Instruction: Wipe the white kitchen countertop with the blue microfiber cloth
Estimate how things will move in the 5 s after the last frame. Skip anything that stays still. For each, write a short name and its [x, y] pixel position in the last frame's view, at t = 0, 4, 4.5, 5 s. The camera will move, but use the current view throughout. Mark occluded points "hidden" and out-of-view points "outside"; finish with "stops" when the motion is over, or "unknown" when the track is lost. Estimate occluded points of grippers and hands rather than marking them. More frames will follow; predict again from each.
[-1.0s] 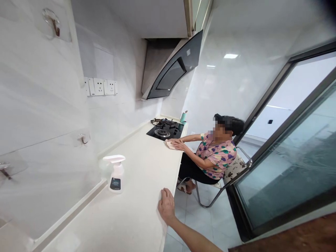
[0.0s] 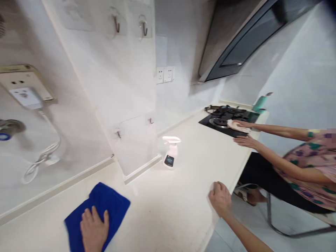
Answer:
blue microfiber cloth: [97, 218] hidden [86, 196] [99, 198]

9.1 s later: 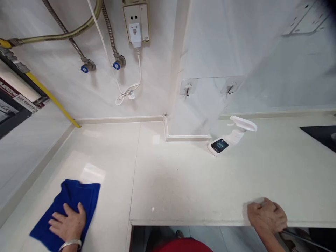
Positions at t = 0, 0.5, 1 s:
blue microfiber cloth: hidden [102, 222] [114, 233]

